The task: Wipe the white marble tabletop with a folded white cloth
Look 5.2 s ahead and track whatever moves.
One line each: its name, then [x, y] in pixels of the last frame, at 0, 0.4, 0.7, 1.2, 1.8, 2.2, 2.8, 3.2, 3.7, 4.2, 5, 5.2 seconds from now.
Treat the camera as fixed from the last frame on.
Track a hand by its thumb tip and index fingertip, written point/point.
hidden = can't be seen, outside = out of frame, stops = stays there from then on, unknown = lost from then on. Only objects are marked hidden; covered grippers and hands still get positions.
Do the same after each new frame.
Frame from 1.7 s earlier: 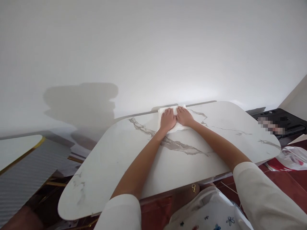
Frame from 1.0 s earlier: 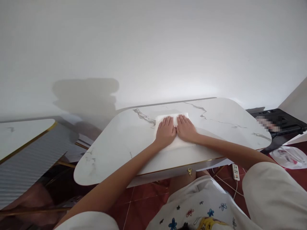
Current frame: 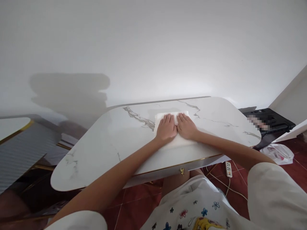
folded white cloth: [174, 130] [170, 113] [168, 108] [174, 107] [176, 118] [178, 131] [190, 140] [188, 123] [182, 110] [181, 106] [186, 108] [188, 112]
left hand: [174, 124]/[173, 116] [170, 109]/[169, 103] [168, 105]/[168, 100] [175, 103]/[174, 98] [176, 114]/[175, 107] [176, 127]/[175, 118] [189, 134]/[186, 124] [188, 118]/[186, 110] [183, 105]/[181, 101] [182, 101]/[181, 98] [187, 104]/[186, 99] [188, 107]/[187, 102]
right hand: [177, 124]/[177, 116] [173, 109]/[173, 103] [171, 104]/[171, 100] [178, 103]/[177, 99] [179, 113]/[179, 107] [180, 126]/[179, 118] [192, 134]/[191, 124] [191, 117]/[189, 111] [186, 105]/[184, 101] [184, 101]/[183, 98] [189, 104]/[189, 99] [191, 107]/[189, 102]

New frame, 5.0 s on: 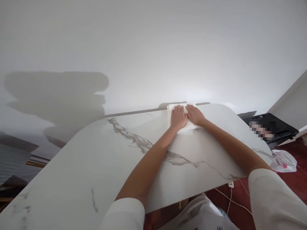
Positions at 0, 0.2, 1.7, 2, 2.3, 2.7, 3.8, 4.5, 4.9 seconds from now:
folded white cloth: [184, 117] [186, 122] [203, 154] [195, 131] [191, 122] [183, 115] [194, 120] [201, 149] [209, 158]
left hand: [185, 113]/[183, 107] [186, 118]/[184, 111] [203, 148]/[199, 134] [194, 127]/[191, 118] [190, 118]/[187, 111] [185, 110]/[183, 105] [196, 117]/[193, 110] [203, 144]/[199, 131] [212, 153]/[207, 138]
right hand: [187, 113]/[186, 107] [189, 117]/[187, 111] [206, 146]/[202, 134] [197, 125]/[194, 118] [192, 117]/[190, 111] [188, 110]/[185, 105] [198, 116]/[196, 110] [205, 142]/[201, 131] [214, 151]/[209, 137]

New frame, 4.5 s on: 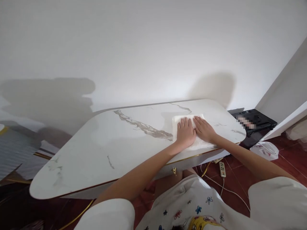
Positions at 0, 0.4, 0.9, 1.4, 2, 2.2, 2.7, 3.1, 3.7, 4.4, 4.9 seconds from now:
folded white cloth: [191, 132] [198, 138] [196, 122] [185, 109] [188, 105] [187, 105] [190, 110] [194, 118] [196, 132] [206, 131] [194, 112]
left hand: [193, 128]/[190, 119] [199, 134]/[196, 123] [196, 118]/[194, 111] [186, 105]/[185, 101] [190, 102]/[188, 99] [190, 101]/[188, 99] [192, 106]/[190, 102] [195, 113]/[193, 107] [197, 128]/[195, 119] [208, 126]/[204, 117] [196, 108]/[193, 103]
right hand: [195, 127]/[192, 119] [201, 132]/[198, 123] [198, 117]/[196, 112] [188, 105]/[187, 101] [191, 101]/[189, 98] [191, 101]/[190, 98] [194, 106]/[192, 102] [197, 113]/[194, 108] [199, 127]/[197, 119] [209, 125]/[206, 118] [197, 108]/[194, 103]

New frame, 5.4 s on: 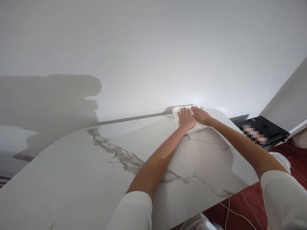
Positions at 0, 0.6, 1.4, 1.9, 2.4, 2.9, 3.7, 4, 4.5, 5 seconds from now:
folded white cloth: [189, 119] [197, 120] [208, 141] [214, 159] [215, 141] [201, 122] [202, 116] [207, 120] [213, 134] [220, 153]
left hand: [192, 115]/[188, 109] [200, 116]/[195, 109] [211, 139]/[205, 128] [221, 157]/[212, 141] [220, 138]/[213, 127] [203, 119]/[200, 112] [207, 113]/[203, 107] [210, 117]/[206, 110] unknown
right hand: [192, 114]/[189, 109] [200, 114]/[197, 109] [211, 137]/[206, 127] [219, 152]/[212, 139] [219, 135]/[213, 126] [204, 117]/[200, 111] [207, 112]/[203, 107] [210, 116]/[207, 110] [217, 128]/[212, 120] [222, 144]/[216, 133]

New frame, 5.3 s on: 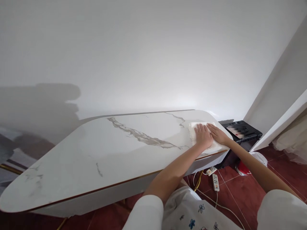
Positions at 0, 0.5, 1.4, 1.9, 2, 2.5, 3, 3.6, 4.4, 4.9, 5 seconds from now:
folded white cloth: [207, 138] [208, 132] [192, 116] [197, 116] [197, 116] [208, 125] [217, 133] [187, 150] [37, 187] [68, 149] [75, 142]
left hand: [209, 133]/[204, 125] [211, 127]/[206, 121] [196, 112]/[193, 109] [200, 112]/[197, 109] [200, 113]/[198, 109] [211, 120]/[207, 116] [219, 129]/[215, 122] [188, 146]/[188, 135] [40, 176]/[56, 159] [64, 143]/[76, 133] [72, 138]/[83, 129]
right hand: [209, 132]/[205, 126] [210, 127]/[206, 121] [197, 112]/[194, 109] [200, 112]/[198, 109] [201, 113]/[199, 110] [211, 120]/[208, 116] [219, 128]/[216, 123] [191, 144]/[190, 134] [40, 175]/[61, 154] [67, 141]/[80, 130] [75, 136]/[86, 126]

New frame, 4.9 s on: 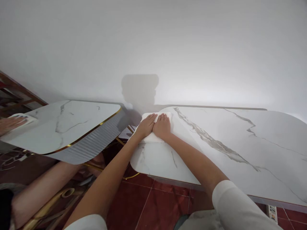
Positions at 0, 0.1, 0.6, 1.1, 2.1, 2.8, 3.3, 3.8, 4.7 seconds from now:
folded white cloth: [154, 127] [158, 123] [165, 113] [177, 111] [167, 125] [158, 145] [171, 140] [174, 123] [182, 113]
left hand: [153, 123]/[158, 116] [156, 119]/[160, 113] [165, 109]/[168, 104] [177, 108]/[180, 103] [168, 121]/[172, 114] [159, 138]/[164, 128] [169, 135]/[174, 125] [173, 118]/[177, 112] [181, 109]/[185, 104]
right hand: [155, 122]/[160, 115] [158, 119]/[163, 112] [168, 109]/[171, 103] [180, 108]/[183, 103] [170, 121]/[175, 114] [162, 139]/[167, 128] [173, 137]/[177, 126] [176, 119]/[180, 112] [184, 109]/[187, 104]

